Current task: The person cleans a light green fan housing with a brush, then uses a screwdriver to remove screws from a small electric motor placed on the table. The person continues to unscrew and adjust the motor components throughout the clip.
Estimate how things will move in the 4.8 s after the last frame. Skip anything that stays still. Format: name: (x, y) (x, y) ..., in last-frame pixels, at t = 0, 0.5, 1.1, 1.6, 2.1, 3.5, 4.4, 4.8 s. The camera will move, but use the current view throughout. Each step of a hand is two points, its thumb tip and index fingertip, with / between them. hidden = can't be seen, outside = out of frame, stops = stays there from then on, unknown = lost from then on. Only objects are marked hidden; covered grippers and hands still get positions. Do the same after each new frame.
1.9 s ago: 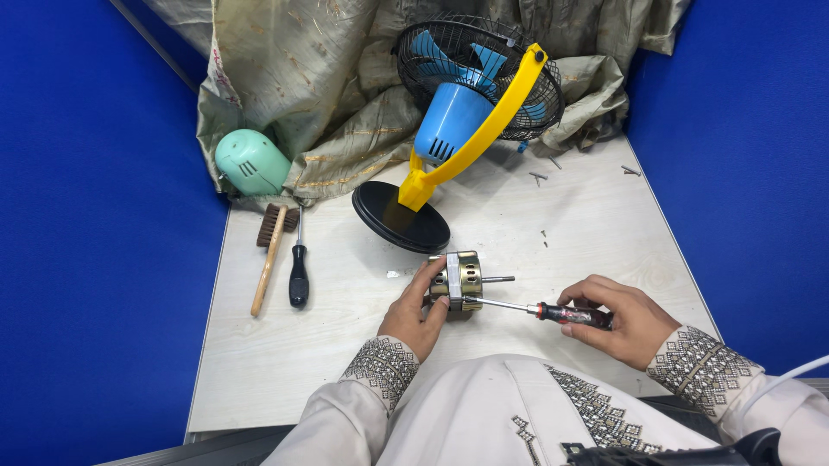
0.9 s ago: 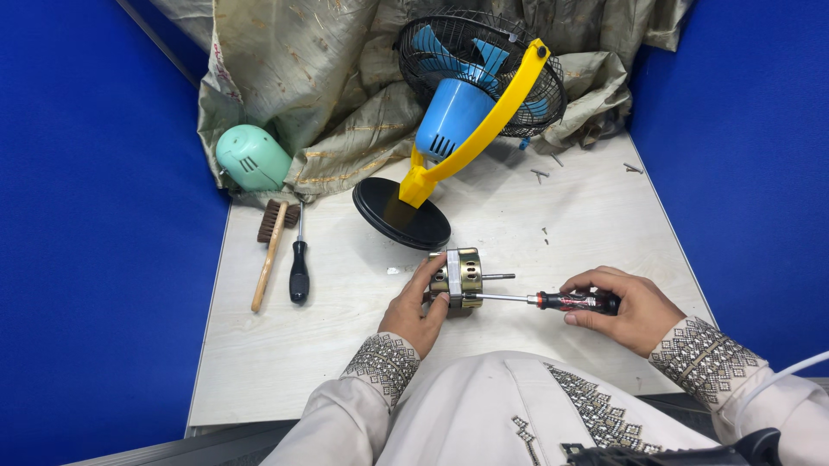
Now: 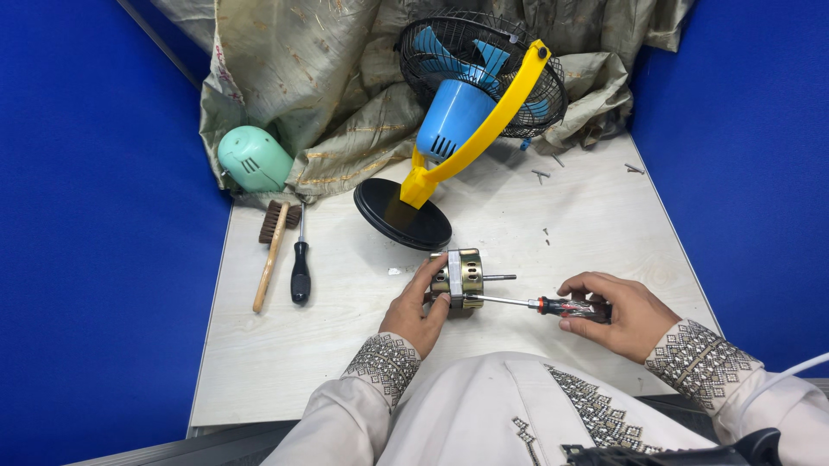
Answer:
screwdriver with black and red handle: (553, 306) (553, 307) (553, 310) (553, 311) (554, 307) (553, 303) (487, 295) (481, 295)
right hand: (561, 322)/(561, 293) (561, 322)/(557, 300) (562, 328)/(555, 299) (557, 330)/(550, 299) (559, 327)/(543, 296) (555, 324)/(547, 293) (478, 310)/(477, 286) (472, 305)/(471, 288)

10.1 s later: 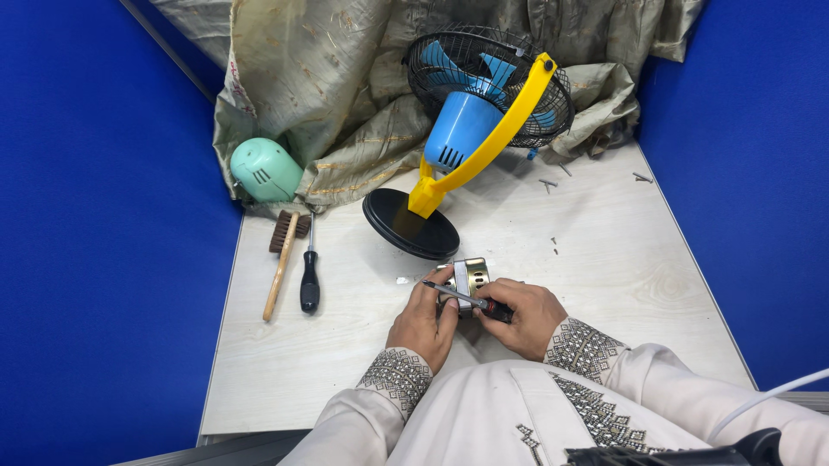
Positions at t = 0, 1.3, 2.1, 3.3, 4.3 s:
screwdriver with black and red handle: (486, 306) (483, 302) (483, 303) (500, 303) (564, 303)
left hand: (452, 302)/(448, 264) (449, 297)/(447, 263) (447, 297)/(446, 265) (408, 327)/(408, 305) (420, 329)/(422, 319)
right hand: (480, 316)/(477, 298) (478, 315)/(477, 297) (477, 315)/(476, 297) (488, 319)/(489, 304) (557, 312)/(565, 310)

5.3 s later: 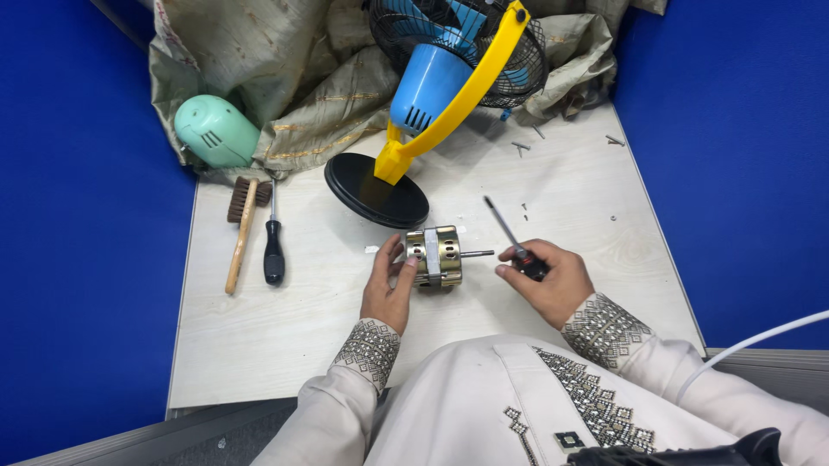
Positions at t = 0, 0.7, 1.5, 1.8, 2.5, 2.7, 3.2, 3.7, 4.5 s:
screwdriver with black and red handle: (521, 254) (458, 282) (624, 242) (630, 217) (542, 232) (530, 268) (579, 226) (553, 178) (578, 156)
long silver motor bolt: hidden hidden (591, 248) (603, 225) (609, 219) stops
left hand: (416, 259)/(396, 232) (433, 281)/(405, 241) stops
right hand: (501, 272)/(505, 262) (461, 293)/(461, 271) (604, 258)/(617, 256) (617, 235)/(632, 226) (537, 250)/(541, 233) (535, 278)/(530, 252) (577, 239)/(583, 218) (554, 192)/(560, 172) (581, 170)/(586, 152)

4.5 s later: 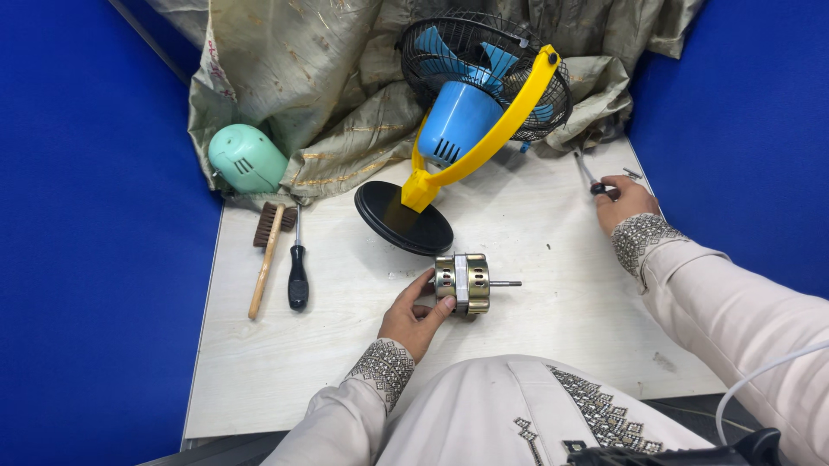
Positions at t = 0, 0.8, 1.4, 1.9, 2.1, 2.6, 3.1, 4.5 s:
screwdriver with black and red handle: (597, 186) (521, 271) (513, 272) (518, 278) (513, 281) (540, 295) (550, 329) (550, 329)
left hand: (454, 301)/(432, 268) (441, 265)/(430, 266) (444, 273)/(435, 268) (460, 310)/(443, 254) (454, 322)/(446, 260) (455, 308)/(444, 262) (469, 315)/(451, 263) (470, 316)/(447, 262)
right hand: (601, 201)/(605, 183) (509, 285)/(511, 275) (498, 284)/(502, 275) (506, 296)/(512, 278) (504, 298)/(509, 279) (540, 327)/(534, 283) (570, 348)/(554, 321) (565, 344)/(550, 323)

